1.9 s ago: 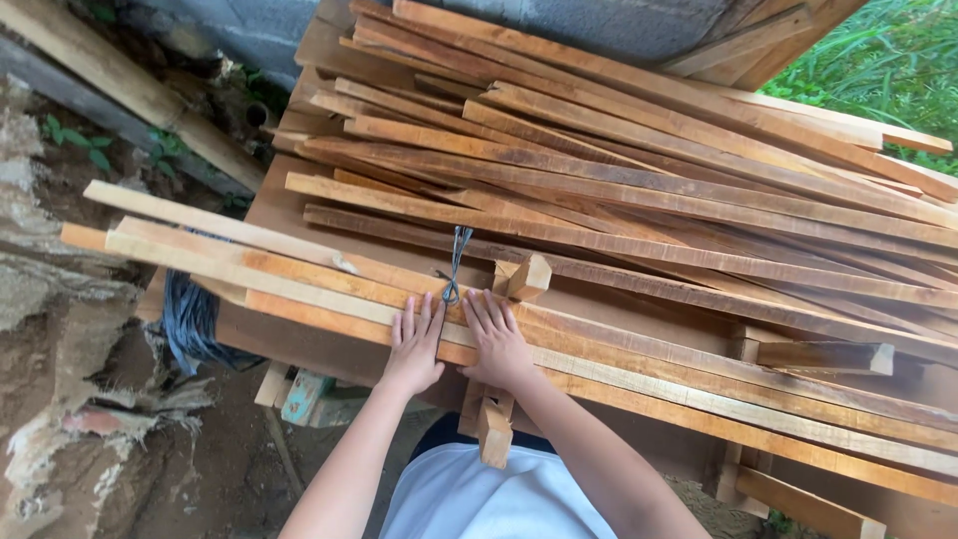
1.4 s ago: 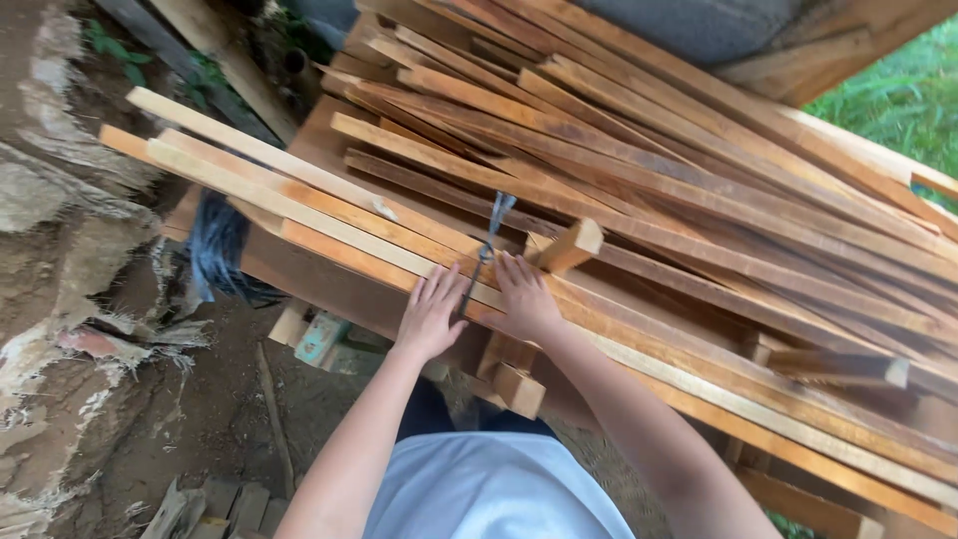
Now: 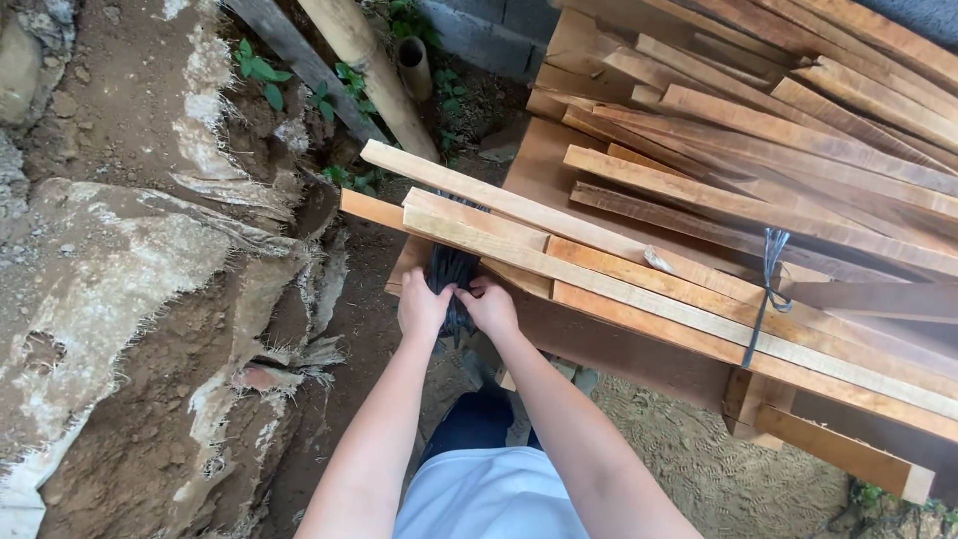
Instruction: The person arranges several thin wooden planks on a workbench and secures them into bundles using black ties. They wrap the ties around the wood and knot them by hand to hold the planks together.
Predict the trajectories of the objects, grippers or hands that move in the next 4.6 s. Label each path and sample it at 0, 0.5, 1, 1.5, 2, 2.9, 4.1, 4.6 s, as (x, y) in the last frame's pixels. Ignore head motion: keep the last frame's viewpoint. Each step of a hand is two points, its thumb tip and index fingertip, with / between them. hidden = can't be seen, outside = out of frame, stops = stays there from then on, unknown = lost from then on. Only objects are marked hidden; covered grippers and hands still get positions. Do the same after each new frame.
black plastic tie strip: hidden (485, 279) (498, 297) (515, 324) (589, 344) outside outside outside
left hand: (453, 288)/(423, 272) (449, 281)/(432, 276) (448, 329)/(443, 325) (462, 332)/(443, 321) (602, 363)/(612, 365) (938, 406)/(926, 398) (910, 443)/(955, 379) (913, 446)/outside
right hand: (457, 292)/(470, 288) (477, 292)/(483, 289) (506, 318)/(499, 313) (522, 375)/(519, 375) (619, 339)/(605, 330) outside outside outside

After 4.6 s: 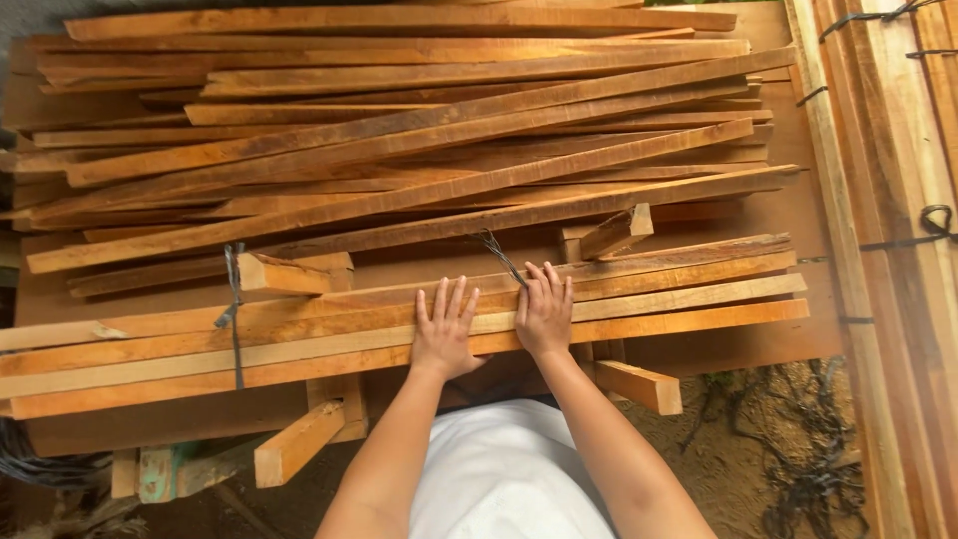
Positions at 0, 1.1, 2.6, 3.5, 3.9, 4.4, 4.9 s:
black plastic tie strip: (512, 271) (473, 311) (442, 400) hidden hidden (464, 298) (470, 294)
left hand: (484, 361)/(475, 291) (480, 326)/(490, 347) (460, 280)/(444, 278) (493, 297)/(479, 306) (488, 300)/(469, 307) (470, 275)/(468, 289) (491, 298)/(460, 305)
right hand: (521, 289)/(524, 289) (487, 344)/(483, 334) (496, 365)/(488, 373) (498, 361)/(497, 372) (481, 363)/(489, 374) (484, 391)/(482, 403) (491, 366)/(491, 370)

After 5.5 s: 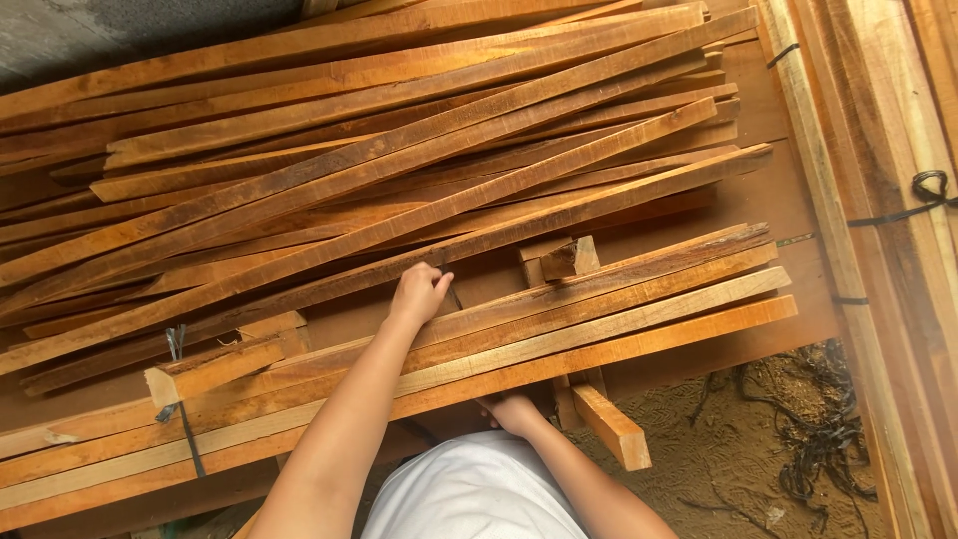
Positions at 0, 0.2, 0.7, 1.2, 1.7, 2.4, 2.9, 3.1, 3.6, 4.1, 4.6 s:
black plastic tie strip: (457, 298) (462, 292) (479, 285) (494, 335) (477, 263) (512, 353) (489, 334) (479, 323) (496, 316) (498, 331) (483, 331)
left hand: (448, 278)/(439, 288) (460, 257)/(454, 266) (486, 262)/(485, 263) (479, 305)/(482, 280) (481, 271)/(484, 295) (474, 266)/(493, 283) (469, 280)/(484, 294) (453, 272)/(472, 286) (461, 276)/(475, 282) (477, 289)/(477, 315) (472, 288)/(484, 300)
right hand: (479, 399)/(486, 419) (493, 405)/(501, 397) (464, 301)/(479, 277) (478, 297)/(477, 307) (522, 407)/(526, 405) (521, 334)/(519, 366) (534, 258)/(496, 266) (490, 330)/(486, 323) (506, 335)/(491, 334) (487, 249)/(475, 250) (490, 286)/(498, 276)

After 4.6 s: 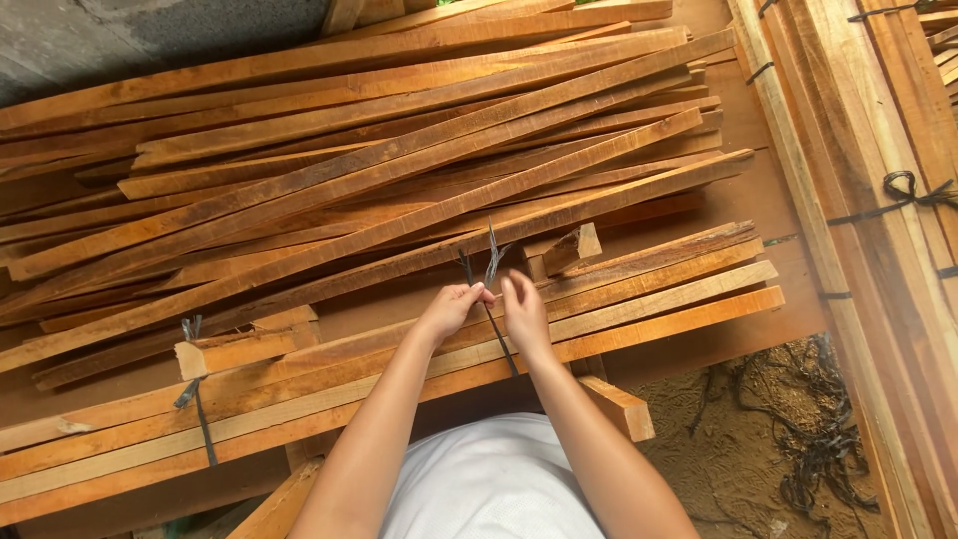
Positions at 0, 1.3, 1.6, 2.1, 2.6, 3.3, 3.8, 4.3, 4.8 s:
black plastic tie strip: (495, 326) (486, 302) (481, 293) (481, 304) (478, 295) (482, 305) (479, 296) (481, 307) (481, 308)
left hand: (484, 286)/(496, 298) (502, 296)/(502, 299) (467, 287)/(449, 294) (475, 283)/(477, 301) (480, 300)/(481, 298) (484, 291)/(482, 294) (478, 283)/(477, 298) (475, 271)/(482, 285) (478, 261)/(482, 282)
right hand: (504, 281)/(510, 273) (495, 300)/(487, 315) (488, 296)/(480, 311) (481, 293)/(473, 304) (482, 299)/(491, 300) (494, 316)/(483, 309) (491, 301)/(481, 294) (480, 326)/(485, 334) (483, 331)/(487, 334)

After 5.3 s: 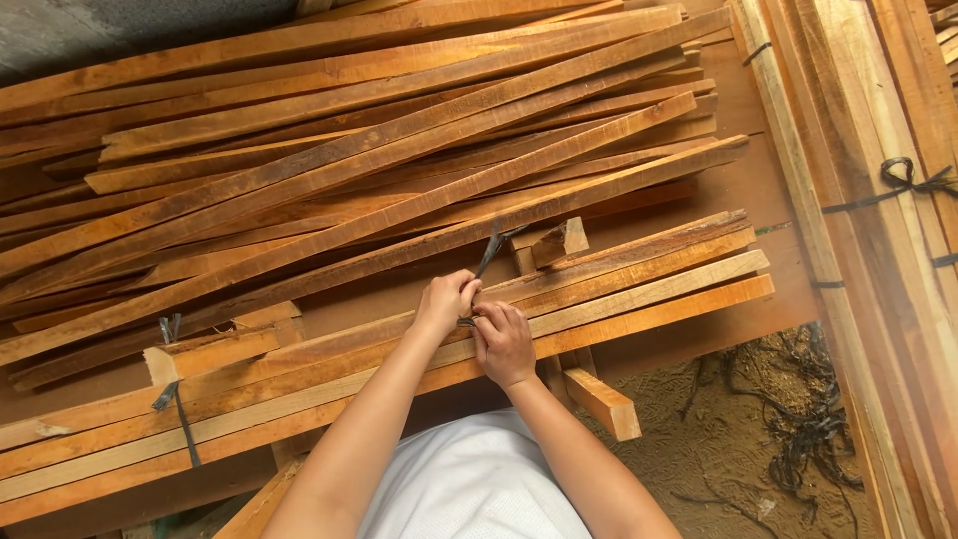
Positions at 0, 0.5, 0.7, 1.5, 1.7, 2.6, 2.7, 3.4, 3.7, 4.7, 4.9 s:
black plastic tie strip: (470, 311) (474, 307) (465, 299) (469, 296) (469, 291) (470, 300) (468, 300) (466, 308) (469, 299) (481, 289) (482, 291)
left hand: (477, 285)/(478, 287) (471, 272)/(479, 282) (465, 267)/(475, 276) (465, 264)/(473, 274) (470, 266)/(472, 280) (471, 265)/(478, 274) (472, 264)/(479, 272) (454, 268)/(464, 275) (456, 261)/(467, 268) (460, 277)/(477, 249) (469, 292)/(476, 275)
right hand: (471, 325)/(475, 327) (473, 322)/(477, 320) (466, 311)/(470, 312) (468, 320)/(471, 324) (474, 316)/(475, 318) (474, 322)/(474, 323) (471, 322)/(470, 323) (472, 329)/(471, 333) (475, 308)/(470, 310) (469, 274)/(472, 285) (471, 274)/(471, 287)

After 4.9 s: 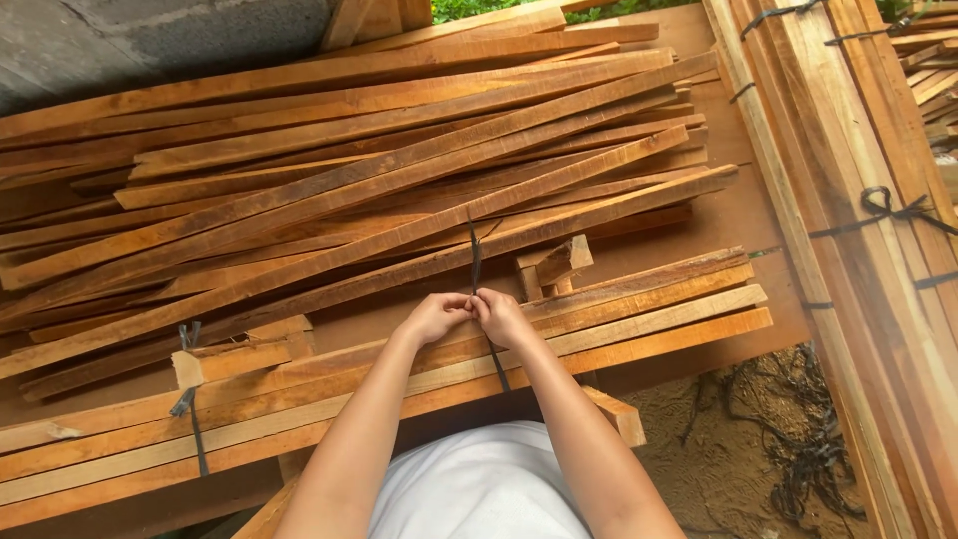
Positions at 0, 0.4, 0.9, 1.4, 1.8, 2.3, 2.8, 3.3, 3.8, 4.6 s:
left hand: (471, 318)/(478, 302) (468, 314)/(472, 306) (475, 309)/(477, 305) (475, 309)/(476, 306) (474, 308)/(476, 306) (473, 307)/(476, 304) (473, 309)/(476, 305) (471, 298)/(473, 299) (462, 305)/(465, 306) (477, 286)/(475, 286)
right hand: (473, 301)/(473, 314) (481, 297)/(479, 309) (476, 302)/(484, 293) (486, 312)/(477, 304) (484, 313)/(483, 313) (482, 319)/(482, 319) (483, 318)/(481, 311) (482, 312)/(475, 311) (487, 330)/(481, 328) (479, 311)/(489, 301)

